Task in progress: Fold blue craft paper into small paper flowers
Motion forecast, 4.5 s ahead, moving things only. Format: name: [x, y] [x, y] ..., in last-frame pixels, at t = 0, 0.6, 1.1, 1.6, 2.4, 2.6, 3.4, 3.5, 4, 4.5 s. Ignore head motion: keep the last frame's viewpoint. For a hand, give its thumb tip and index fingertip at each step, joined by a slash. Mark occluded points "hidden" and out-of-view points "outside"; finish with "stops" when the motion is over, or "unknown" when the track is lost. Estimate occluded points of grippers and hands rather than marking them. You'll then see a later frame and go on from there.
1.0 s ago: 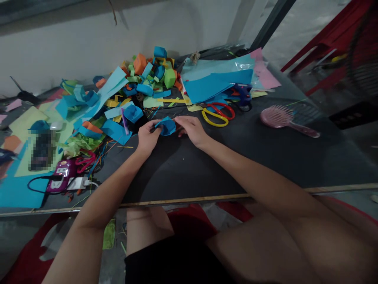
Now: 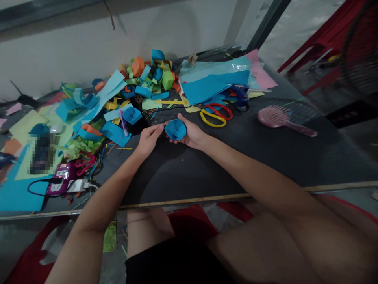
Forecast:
folded blue paper cup: [175, 129] [176, 129] [176, 128] [176, 131] [177, 137] [176, 140] [162, 126] [162, 126] [169, 133] [172, 137]
left hand: [164, 126]/[168, 129] [166, 126]/[169, 130] [166, 125]/[167, 133] [168, 128]/[167, 119] [170, 132]/[170, 123] [171, 136]/[171, 139] [159, 125]/[156, 130] [160, 124]/[157, 130] [164, 126]/[162, 118] [168, 129]/[166, 134]
right hand: [177, 109]/[163, 125] [177, 111]/[162, 124] [178, 107]/[163, 124] [172, 113]/[167, 124] [169, 114]/[164, 129] [165, 118]/[162, 133] [161, 139]/[161, 129] [162, 138]/[160, 127] [168, 127]/[166, 129] [168, 128]/[168, 120]

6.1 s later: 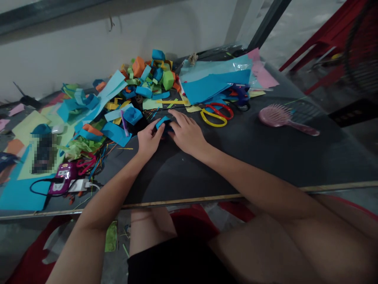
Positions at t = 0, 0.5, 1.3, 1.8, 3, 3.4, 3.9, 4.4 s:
left hand: [164, 125]/[162, 119] [166, 124]/[165, 122] [165, 123]/[165, 128] [167, 125]/[167, 129] [169, 131]/[170, 125] [168, 134]/[168, 125] [162, 131]/[163, 126] [168, 137]/[166, 136]
right hand: [171, 130]/[166, 127] [172, 129]/[166, 126] [172, 130]/[167, 128] [172, 133]/[168, 130] [173, 131]/[167, 132] [172, 131]/[169, 134] [167, 136]/[164, 136] [169, 132]/[166, 137]

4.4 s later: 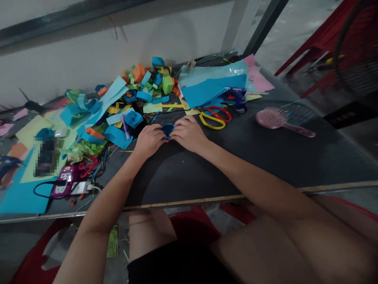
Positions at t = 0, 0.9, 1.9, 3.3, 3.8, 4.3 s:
left hand: [168, 140]/[167, 139] [167, 138]/[166, 141] [168, 139]/[167, 140] [166, 133]/[169, 129] [166, 136]/[171, 132] [195, 158]/[191, 132]

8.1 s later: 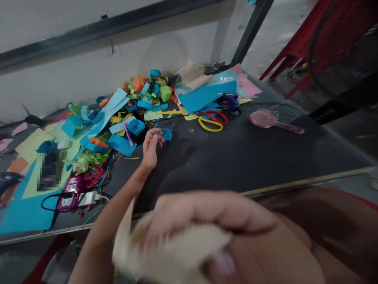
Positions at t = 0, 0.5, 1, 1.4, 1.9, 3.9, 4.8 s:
torn piece of beige tissue: [174, 251] [181, 167] [183, 144] [184, 136] hidden hidden hidden
left hand: [157, 132]/[159, 132] [161, 134]/[163, 132] [161, 135]/[164, 134] [162, 139]/[160, 131] [172, 145]/[168, 124] [154, 131]/[150, 125] [164, 139]/[166, 139]

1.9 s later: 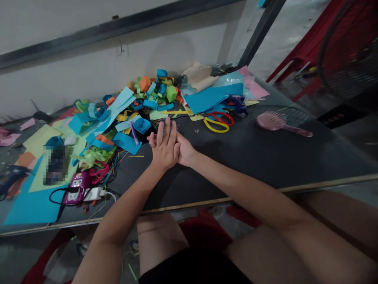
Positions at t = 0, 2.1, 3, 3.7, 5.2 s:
folded blue paper cup: [141, 125] [141, 125] [141, 125] [141, 125] [180, 124]
left hand: [177, 144]/[174, 123] [160, 130]/[156, 124] [169, 138]/[171, 138] [168, 133]/[165, 124] [174, 150]/[170, 126]
right hand: [164, 128]/[157, 132] [131, 257]/[130, 253] [174, 141]/[170, 122] [176, 144]/[169, 130] [180, 132]/[180, 117]

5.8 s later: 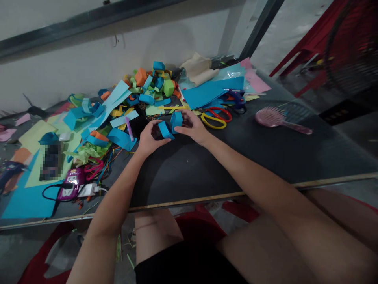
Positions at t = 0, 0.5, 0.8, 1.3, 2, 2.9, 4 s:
folded blue paper cup: [165, 131] [164, 128] [165, 128] [158, 130] [159, 134] [156, 132] [159, 133]
folded blue paper cup: [177, 120] [171, 125] [170, 126] [162, 128] [162, 132] [159, 131] [165, 133]
left hand: [170, 139]/[161, 121] [171, 138]/[164, 117] [168, 134]/[166, 116] [155, 130]/[162, 122] [157, 131]/[161, 122] [149, 121]/[160, 122] [154, 121]/[163, 122]
right hand: [174, 130]/[173, 113] [172, 136]/[167, 118] [167, 139]/[166, 113] [163, 145]/[158, 119] [166, 137]/[159, 125] [162, 146]/[155, 122] [165, 139]/[158, 125]

